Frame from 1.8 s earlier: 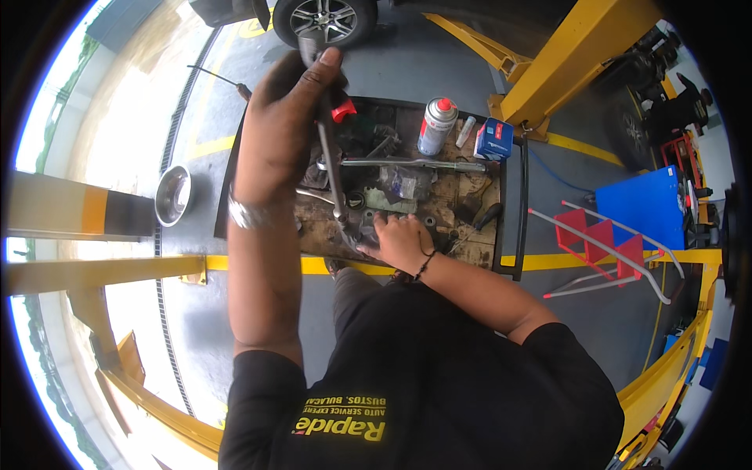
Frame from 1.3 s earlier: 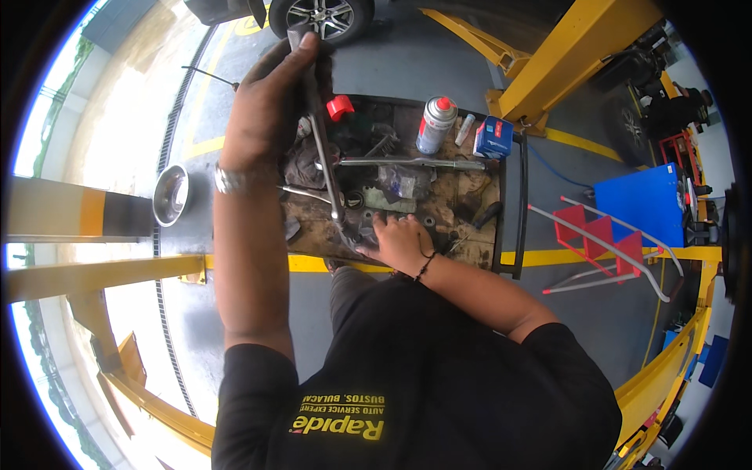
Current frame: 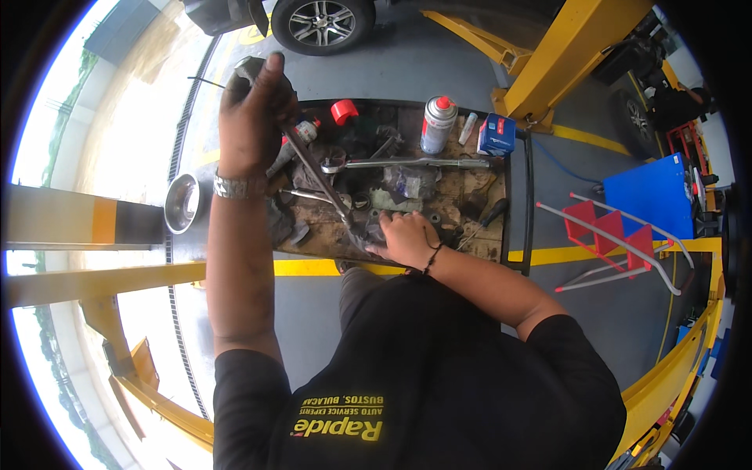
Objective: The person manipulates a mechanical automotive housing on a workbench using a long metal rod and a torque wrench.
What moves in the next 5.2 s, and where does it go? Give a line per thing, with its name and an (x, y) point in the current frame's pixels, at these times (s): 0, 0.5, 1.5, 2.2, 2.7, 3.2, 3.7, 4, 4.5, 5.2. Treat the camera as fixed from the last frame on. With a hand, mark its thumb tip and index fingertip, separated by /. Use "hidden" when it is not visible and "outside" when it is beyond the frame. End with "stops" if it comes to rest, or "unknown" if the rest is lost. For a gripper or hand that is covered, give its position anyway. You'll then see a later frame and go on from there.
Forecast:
long metal breaker bar: (300, 149) (333, 122) (413, 125) (485, 127) (492, 135) (498, 142) (506, 143) (515, 146) (528, 148) (532, 168)
dark metal brake caliper housing: (374, 228) (384, 235) (406, 245) (441, 242) (440, 242) (438, 249) (436, 247) (434, 247) (435, 245) (432, 254)
left hand: (268, 58)/(273, 85) (356, 185)/(355, 196) (419, 227)/(421, 185) (442, 257)/(445, 220) (441, 255)/(450, 222) (460, 236)/(447, 222) (467, 232)/(460, 213) (467, 228)/(457, 210) (465, 224)/(458, 207) (467, 236)/(461, 216)
right hand: (373, 251)/(386, 219) (386, 257)/(388, 221) (401, 235)/(399, 210) (477, 167)/(477, 188) unknown

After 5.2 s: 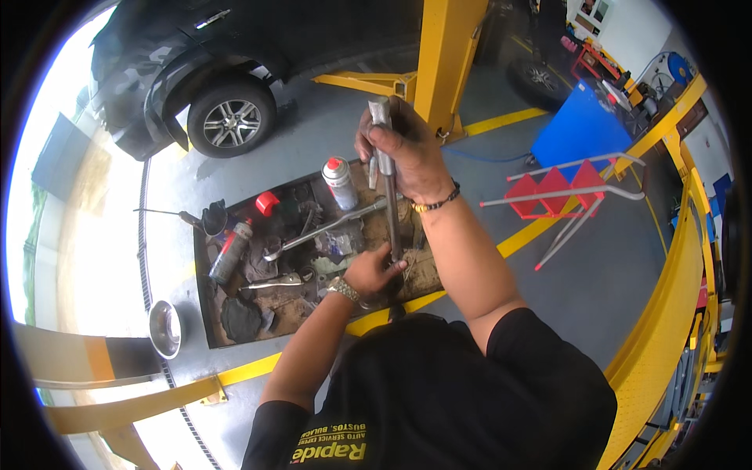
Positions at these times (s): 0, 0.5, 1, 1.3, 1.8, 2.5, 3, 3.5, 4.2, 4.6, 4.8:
long metal breaker bar: (389, 182) (387, 205) (395, 198) (384, 192) (389, 190) (392, 189) (350, 117) (381, 190) (376, 190) (353, 112) (379, 181)
left hand: (404, 263)/(394, 248) (402, 266)/(387, 264) (398, 265)/(395, 256) (395, 266)/(389, 258) (392, 265)/(389, 255) (393, 267)/(392, 255) (386, 268)/(388, 253) (391, 270)/(390, 265) (387, 268)/(389, 257) stops
right hand: (385, 129)/(362, 125) (369, 148)/(358, 142) (377, 110)/(337, 154) (360, 111)/(329, 138) (358, 117)/(338, 133) (378, 110)/(338, 142) (339, 104)/(332, 115) (344, 109)/(321, 114) (347, 112)/(307, 122) (340, 107)/(317, 108) (354, 109)/(317, 109)

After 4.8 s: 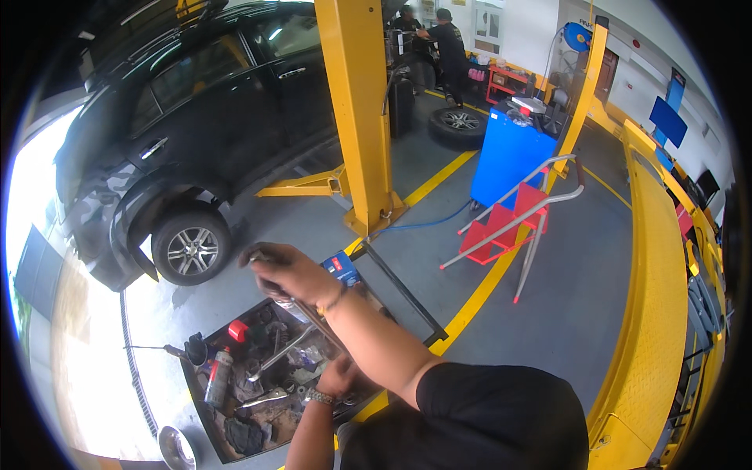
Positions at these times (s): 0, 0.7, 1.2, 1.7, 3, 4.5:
long metal breaker bar: (305, 310) (321, 311) (320, 309) (276, 244) (307, 323) (326, 323)
right hand: (268, 259)/(242, 264) (266, 241)/(259, 239) (286, 243)/(270, 259) (261, 246)/(266, 250) (250, 257)/(259, 274) (279, 241)/(281, 246)

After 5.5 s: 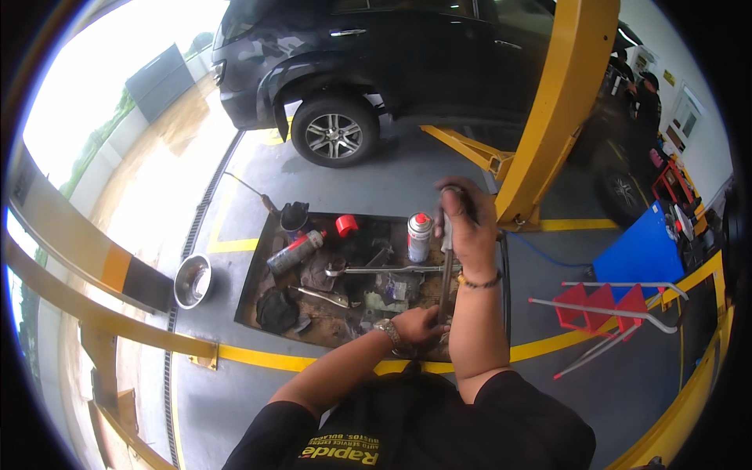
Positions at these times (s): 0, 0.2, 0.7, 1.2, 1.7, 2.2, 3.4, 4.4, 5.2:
long metal breaker bar: (448, 261) (473, 261) (471, 252) (469, 290) (495, 194) (472, 264) (480, 243) (486, 266) (430, 283)
dark metal brake caliper housing: (421, 343) (423, 341) (421, 337) (418, 340) (415, 340) (421, 343) (418, 338) (407, 330) (404, 338)
left hand: (449, 327)/(438, 315) (449, 331)/(441, 318) (448, 323)/(441, 313) (446, 329)/(441, 316) (444, 327)/(440, 315) (446, 332)/(437, 320) (436, 349)/(435, 325) (421, 330)/(425, 290) (423, 317)/(420, 285)
right hand: (451, 192)/(442, 188) (476, 199)/(439, 215) (469, 176)/(454, 182) (476, 187)/(478, 188) (464, 192)/(458, 192) (476, 198)/(455, 198) (535, 195)/(495, 193) (520, 252)/(503, 263) (342, 273)/(365, 274)

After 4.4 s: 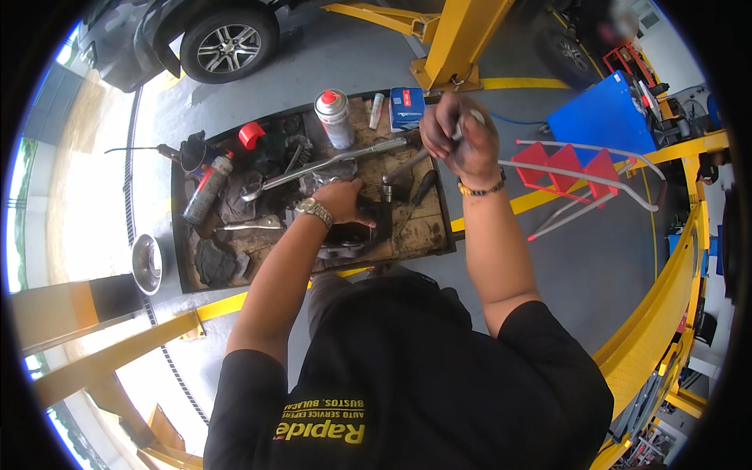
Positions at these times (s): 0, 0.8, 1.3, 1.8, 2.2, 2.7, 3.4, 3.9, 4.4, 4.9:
long metal breaker bar: (421, 156) (342, 193) (322, 194) (388, 241) (453, 216) (332, 178) (301, 195) stops
chrome torque wrench: (329, 163) (329, 163) (329, 163) (329, 163) (329, 163) (329, 163) (313, 164) (255, 182) (252, 238) (252, 247)
small metal socket: (387, 193) (382, 198) hidden hidden hidden (255, 273) (224, 257) hidden hidden hidden
left hand: (370, 229)/(361, 181) (366, 214)/(353, 176) (383, 152)/(366, 144) (415, 141)/(395, 149) (335, 177)/(322, 166) (266, 278)/(259, 262) (230, 259)/(228, 249) (154, 220)/(197, 176) (194, 262)/(212, 224) (200, 283)/(201, 207)
right hand: (474, 116)/(450, 133) (237, 211)/(267, 199) (312, 201)/(319, 185) (403, 300)/(430, 277) (432, 212)/(451, 210) (299, 192)/(316, 183) (321, 169)/(313, 162) (271, 197)/(270, 167) (302, 231)/(298, 204) (301, 238)/(298, 215)

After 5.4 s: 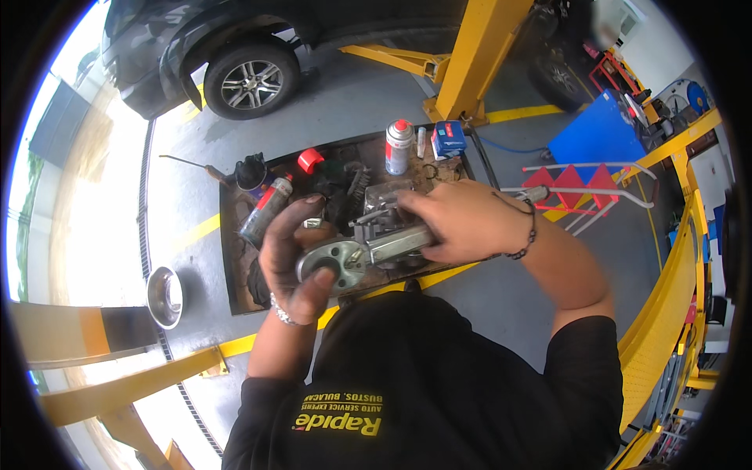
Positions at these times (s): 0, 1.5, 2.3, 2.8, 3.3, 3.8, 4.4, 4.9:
chrome torque wrench: (417, 237) (428, 168) (455, 203) (494, 212) (489, 149) (438, 134) (406, 131) (413, 131)
left hand: (320, 273)/(304, 203) (393, 36)/outside (408, 18)/outside outside outside outside/(411, 39) (187, 31)/(245, 83) (202, 29)/(249, 103)
right hand: (431, 244)/(413, 208) (444, 296)/(400, 251) (460, 321)/(413, 267) (504, 314)/(450, 289) (494, 281)/(462, 260) (434, 230)/(441, 187) (534, 184)/(502, 196) (459, 193)/(492, 156)

